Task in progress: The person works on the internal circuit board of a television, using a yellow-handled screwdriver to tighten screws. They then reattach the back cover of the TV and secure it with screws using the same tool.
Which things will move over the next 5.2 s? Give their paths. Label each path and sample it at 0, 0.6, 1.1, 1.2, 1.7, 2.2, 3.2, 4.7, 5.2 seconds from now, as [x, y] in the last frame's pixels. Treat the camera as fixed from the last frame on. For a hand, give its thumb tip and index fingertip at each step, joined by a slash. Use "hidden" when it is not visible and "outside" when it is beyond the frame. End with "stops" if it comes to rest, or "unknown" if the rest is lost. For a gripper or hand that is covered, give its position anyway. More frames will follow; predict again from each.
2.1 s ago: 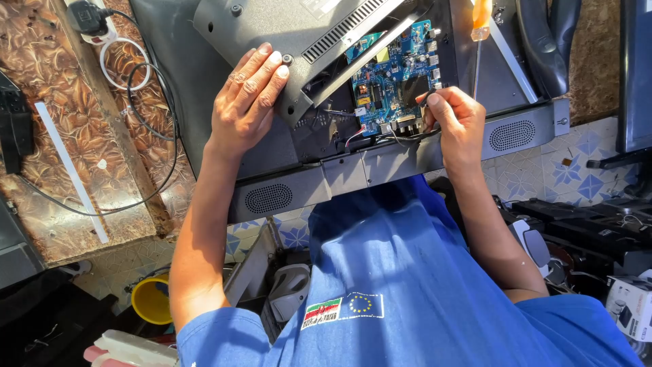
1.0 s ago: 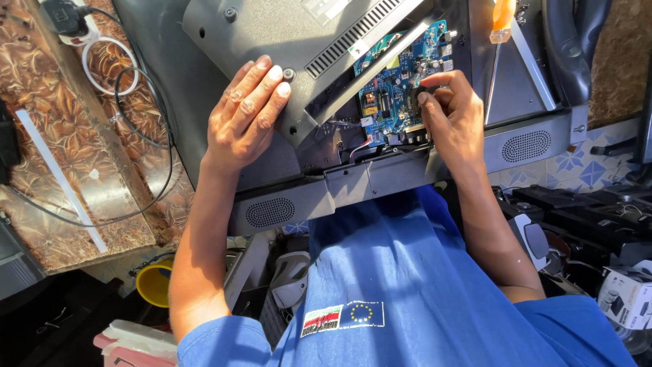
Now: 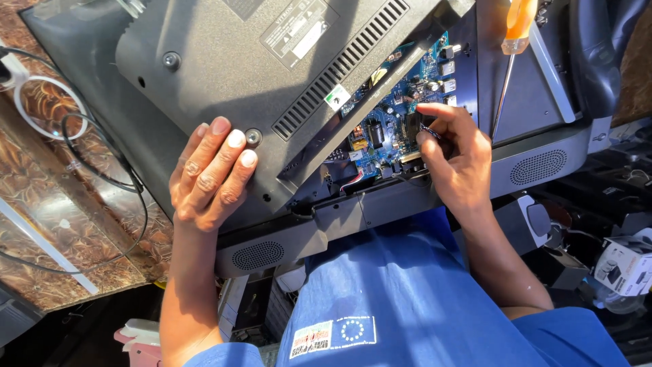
thin twisted wire cable: [430, 133] [426, 120] [425, 142] [419, 145] [410, 179] [406, 181] [409, 137] hidden [424, 143]
left hand: [244, 170]/[262, 157] [246, 170]/[263, 156] [242, 167]/[262, 152] [243, 167]/[264, 154] [249, 149]/[251, 157] [245, 156]/[247, 158] [245, 153]/[245, 160] [241, 184]/[251, 162] [273, 180]/[260, 157]
right hand: [426, 132]/[422, 108] [437, 123]/[431, 97] [424, 125]/[421, 118] [417, 125]/[417, 124] [408, 122]/[418, 134] [410, 124]/[413, 138] [412, 139]/[408, 120] [419, 120]/[416, 109] [430, 162]/[433, 127]

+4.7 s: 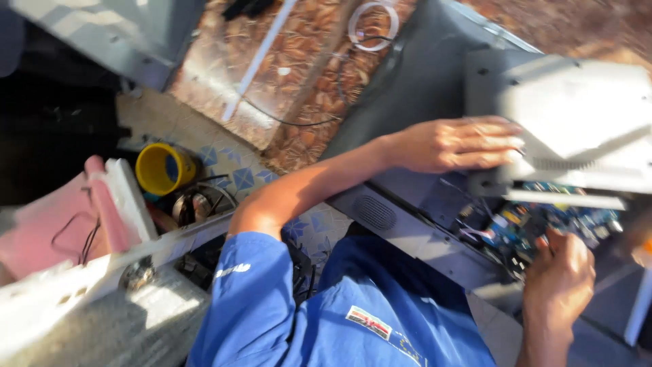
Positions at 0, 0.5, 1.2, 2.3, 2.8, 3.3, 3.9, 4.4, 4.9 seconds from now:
thin twisted wire cable: hidden [554, 256] [556, 263] [543, 260] [549, 259] [573, 286] [573, 292] [579, 292] [578, 295]
left hand: [482, 162]/[512, 157] [484, 179]/[528, 160] [529, 274]/[528, 257] [531, 260]/[536, 262] [539, 261]/[542, 243] [557, 270]/[592, 272] [570, 296]/[560, 289] [563, 292]/[551, 285] [566, 292]/[557, 285]
right hand: [546, 244]/[550, 236] [546, 271]/[569, 253] [541, 287]/[568, 269] [540, 270]/[557, 266] [546, 277]/[552, 273] [573, 303]/[563, 298] [580, 302]/[576, 294] [584, 300]/[585, 291] [588, 302]/[586, 296]

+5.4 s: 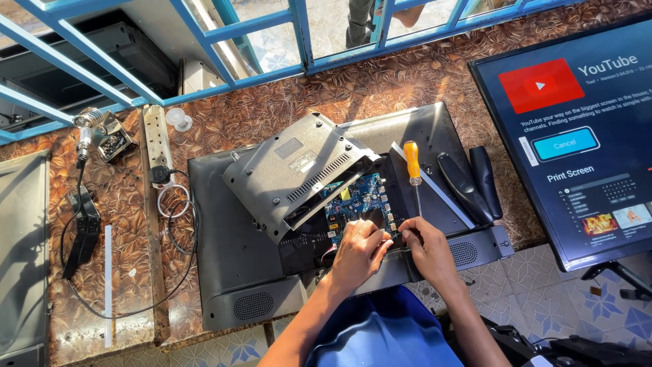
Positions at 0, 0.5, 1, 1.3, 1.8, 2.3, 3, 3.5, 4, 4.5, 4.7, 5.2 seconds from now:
yellow-handled screwdriver: [416, 180] [416, 180] [414, 169] [434, 168] [483, 217] [474, 226] [477, 220] [464, 234] [450, 224] [435, 226] [432, 228] [417, 241]
right hand: [407, 231]/[400, 232] [419, 214]/[411, 212] [410, 180]/[421, 157] [427, 179]/[445, 139] [483, 195]/[495, 176] [457, 225]/[465, 211] [485, 214]/[515, 199] [470, 223]/[487, 206] [457, 209]/[469, 203] [439, 217]/[451, 206] [436, 219]/[449, 207] [419, 248]/[408, 240]

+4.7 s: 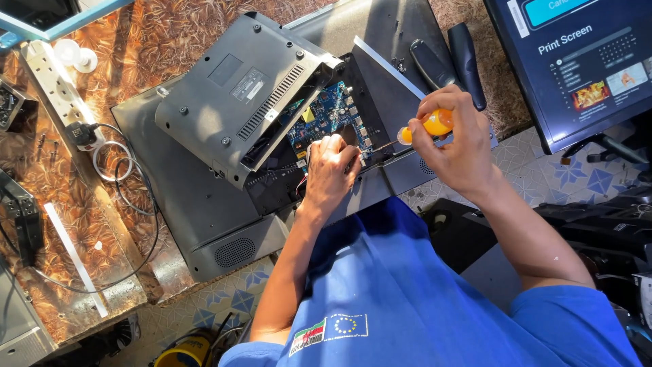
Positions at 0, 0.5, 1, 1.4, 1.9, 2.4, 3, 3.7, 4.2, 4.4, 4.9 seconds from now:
yellow-handled screwdriver: [407, 136] [391, 156] [403, 149] [404, 141] [404, 143] [412, 135] [405, 158] [405, 157] [405, 154] [400, 147] [421, 144]
right hand: [411, 124]/[426, 106] [394, 163]/[381, 156] [395, 175]/[415, 134] [404, 164]/[410, 136] [403, 179]/[410, 144] [426, 139]/[428, 130] [430, 182]/[411, 172] [420, 181]/[403, 161] [430, 155]/[411, 151] [413, 174]/[404, 149] [444, 148]/[439, 138]

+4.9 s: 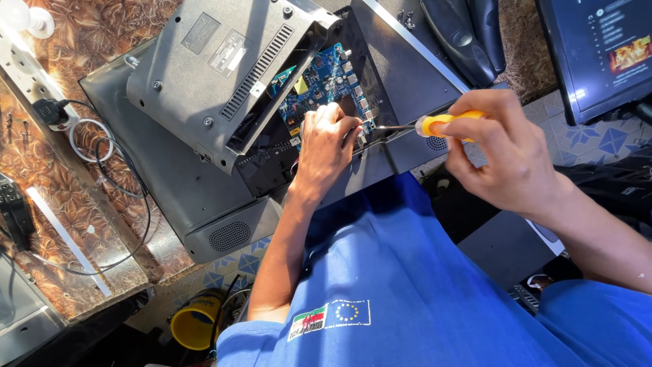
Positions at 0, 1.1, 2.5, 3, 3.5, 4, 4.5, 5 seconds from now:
yellow-handled screwdriver: [427, 126] [436, 120] [425, 119] [420, 117] [402, 131] [401, 134] [392, 129] [397, 126]
right hand: [454, 130]/[448, 121] [467, 123]/[472, 116] [454, 120]/[458, 113] [449, 116]/[453, 110] [405, 140]/[422, 135] [387, 144]/[439, 138] [455, 141]/[376, 126] [395, 133]/[411, 103]

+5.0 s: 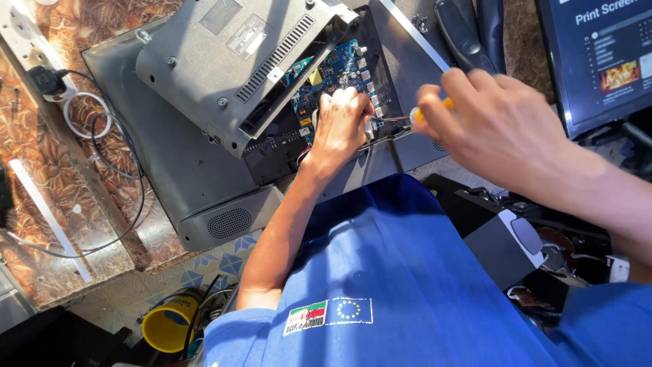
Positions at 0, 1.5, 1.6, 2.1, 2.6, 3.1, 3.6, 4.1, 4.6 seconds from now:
grey plastic TV back cover: [240, 51] [240, 51] [240, 51] [240, 51] [240, 51] [240, 51] [248, 51] [263, 60] [262, 71]
yellow-handled screwdriver: [419, 117] [427, 122] [418, 126] [435, 128] [438, 122] [459, 76] [424, 90] [411, 126] [411, 126]
left hand: [366, 115]/[368, 117] [347, 111]/[360, 115] [347, 113]/[361, 116] [352, 112]/[361, 115] [295, 116]/[302, 102] [202, 134]/[194, 123] [187, 100]/[179, 92] [187, 107]/[184, 88] [185, 115]/[179, 93]
right hand: [416, 123]/[435, 95] [461, 128]/[408, 107] [416, 112]/[457, 118] [476, 132]/[410, 119] [439, 101]/[469, 112] [479, 83]/[494, 69] [437, 102]/[447, 82] [373, 52]/[375, 24] [362, 33]/[370, 45]

